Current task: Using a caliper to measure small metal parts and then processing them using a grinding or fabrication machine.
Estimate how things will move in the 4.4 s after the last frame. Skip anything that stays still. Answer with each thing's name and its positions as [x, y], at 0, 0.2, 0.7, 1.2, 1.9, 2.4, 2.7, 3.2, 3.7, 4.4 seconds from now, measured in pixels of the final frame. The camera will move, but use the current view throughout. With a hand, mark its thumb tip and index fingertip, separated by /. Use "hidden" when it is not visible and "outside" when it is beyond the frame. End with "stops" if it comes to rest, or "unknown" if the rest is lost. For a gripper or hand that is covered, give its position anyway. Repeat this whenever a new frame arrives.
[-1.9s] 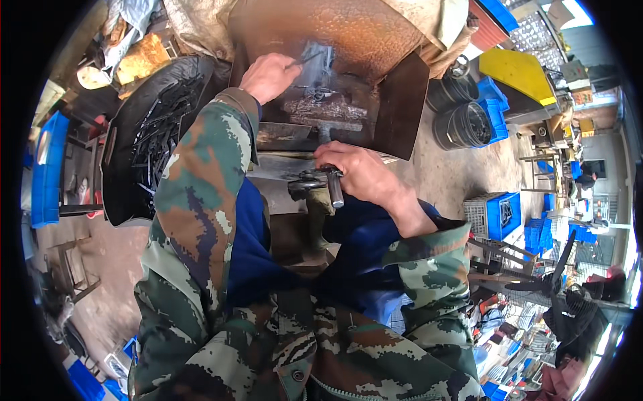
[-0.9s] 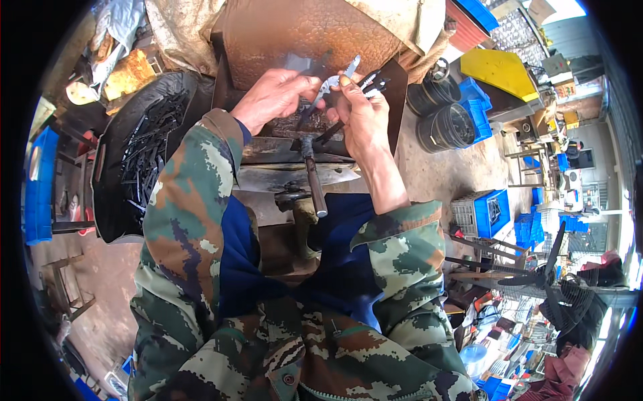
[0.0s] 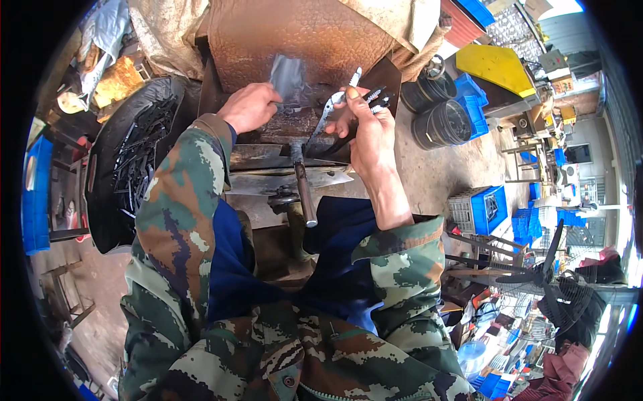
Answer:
grinding fixture with steel lever handle: [296, 148] [296, 148] [296, 148] [296, 148] [296, 148] [299, 142] [293, 101] [325, 74] [319, 67] [309, 73]
bunch of dark metal blanks: [369, 105] [370, 106] [375, 110] [393, 112] hidden hidden hidden [348, 44] [345, 43] [342, 51]
flat metal plier blank: [334, 101] [333, 102] [336, 106] [356, 107] hidden hidden hidden hidden hidden hidden
flat metal plier blank: [282, 102] [281, 102] [265, 101] [265, 98] hidden hidden hidden hidden hidden [259, 54]
left hand: [270, 109]/[278, 102] [268, 105]/[273, 99] [254, 97]/[253, 96] [256, 93]/[256, 92] [257, 91]/[255, 91] [249, 84]/[246, 84] [239, 70]/[241, 63] [286, 71]/[283, 71] [257, 57]/[259, 56] [137, 189]/[128, 186]
right hand: [353, 90]/[344, 92] [353, 92]/[343, 91] [357, 99]/[349, 93] [377, 102]/[365, 95] [317, 164]/[320, 164] [302, 197]/[295, 179] [291, 119]/[297, 108] [333, 24]/[336, 31] [324, 21]/[324, 26] [324, 19]/[323, 23]

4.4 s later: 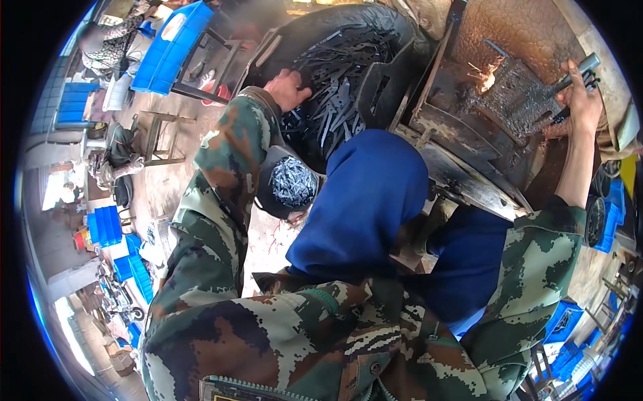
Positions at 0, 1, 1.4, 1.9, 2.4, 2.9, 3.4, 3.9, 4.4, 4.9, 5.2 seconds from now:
grinding fixture with steel lever handle: [532, 98] [531, 96] [533, 97] [534, 94] [532, 93] [542, 96] [527, 86] [531, 98] [532, 101] [529, 96] [528, 92]
bunch of dark metal blanks: [571, 102] [567, 103] [568, 103] [565, 104] [566, 104] [573, 103] [599, 86] [608, 96] [606, 97] [604, 93] [603, 91]
flat metal plier blank: hidden [280, 105] [287, 75] hidden hidden hidden hidden hidden hidden hidden hidden
flat metal plier blank: hidden hidden hidden hidden hidden outside [576, 80] [594, 90] [594, 91] [588, 89] [589, 91]
left hand: [306, 92]/[297, 84] [251, 82]/[251, 82] [251, 49]/[252, 53] [296, 70]/[298, 73] [275, 79]/[286, 76] [482, 18]/[486, 23] [563, 86]/[562, 90] [578, 101]/[577, 98] [578, 97]/[576, 99] [575, 98]/[574, 97] [573, 98]/[571, 97]
right hand: [569, 62]/[564, 63] [567, 62]/[564, 59] [570, 65]/[567, 63] [567, 61]/[565, 61] [568, 62]/[563, 63] [573, 63]/[568, 65] [578, 68]/[574, 68] [579, 84]/[578, 80] [578, 80]/[577, 79] [580, 76]/[578, 76] [580, 75]/[578, 76]

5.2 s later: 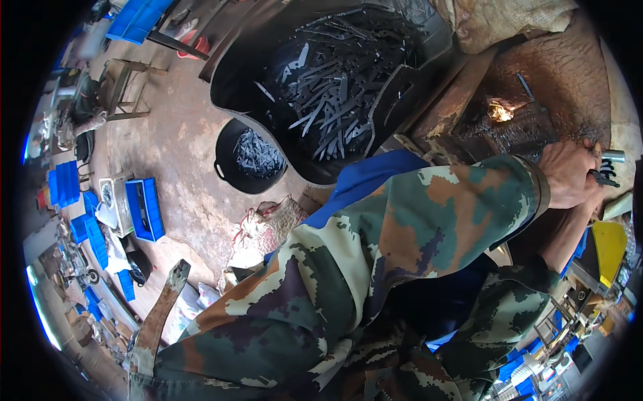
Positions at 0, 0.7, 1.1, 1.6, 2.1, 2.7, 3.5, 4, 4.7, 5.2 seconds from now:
grinding fixture with steel lever handle: [537, 138] [530, 133] [541, 178] [504, 208] [513, 224] [513, 224] [513, 224] [513, 224] [513, 224] [523, 211]
bunch of dark metal blanks: [607, 168] [604, 161] [596, 186] [573, 215] [541, 245] [552, 222] [555, 238] [552, 247] [511, 238] [553, 210]
flat metal plier blank: [525, 86] [525, 86] hidden hidden hidden [545, 159] [539, 198] [551, 211] hidden hidden
flat metal plier blank: [600, 178] [596, 170] [595, 152] [557, 120] [508, 129] [545, 145] [503, 134] [508, 144] [497, 128] hidden
left hand: [584, 177]/[581, 172] [584, 175]/[580, 168] [591, 169]/[584, 152] [558, 142]/[547, 135] [508, 137]/[501, 129] [549, 167]/[542, 170] [502, 136]/[499, 139] [506, 140]/[511, 139] [504, 124]/[495, 117] [537, 129]/[532, 120]
right hand: [592, 145]/[589, 143] [593, 139]/[588, 137] [585, 162]/[581, 163] [472, 240]/[485, 226] [538, 225]/[537, 219] [564, 208]/[562, 196] [566, 221]/[560, 210] [570, 233]/[565, 223] [507, 234]/[514, 223] [491, 230]/[508, 217]

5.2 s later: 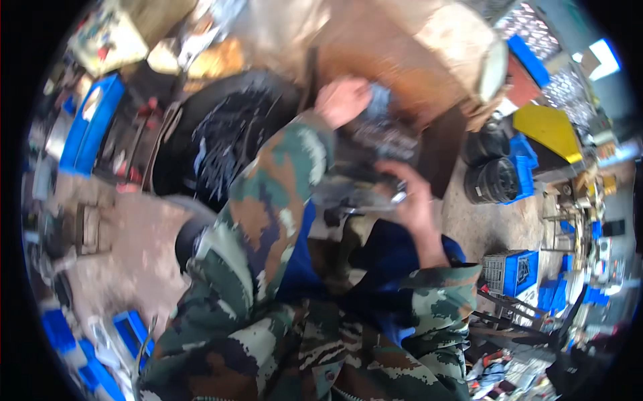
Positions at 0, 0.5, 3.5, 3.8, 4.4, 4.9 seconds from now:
grinding fixture with steel lever handle: [383, 152] [398, 117] hidden [383, 111] [387, 109] [392, 106]
bunch of dark metal blanks: [423, 136] [438, 94] hidden [418, 109] stops
handful of flat metal blanks: hidden hidden [187, 189] [178, 164] [226, 134] hidden
left hand: [371, 98]/[366, 96] [388, 91]/[387, 90] [172, 190]/[174, 184] [163, 163]/[162, 168] [221, 147]/[226, 145] [220, 155]/[217, 154]
right hand: [381, 188]/[384, 168] [419, 82]/[417, 91] unknown

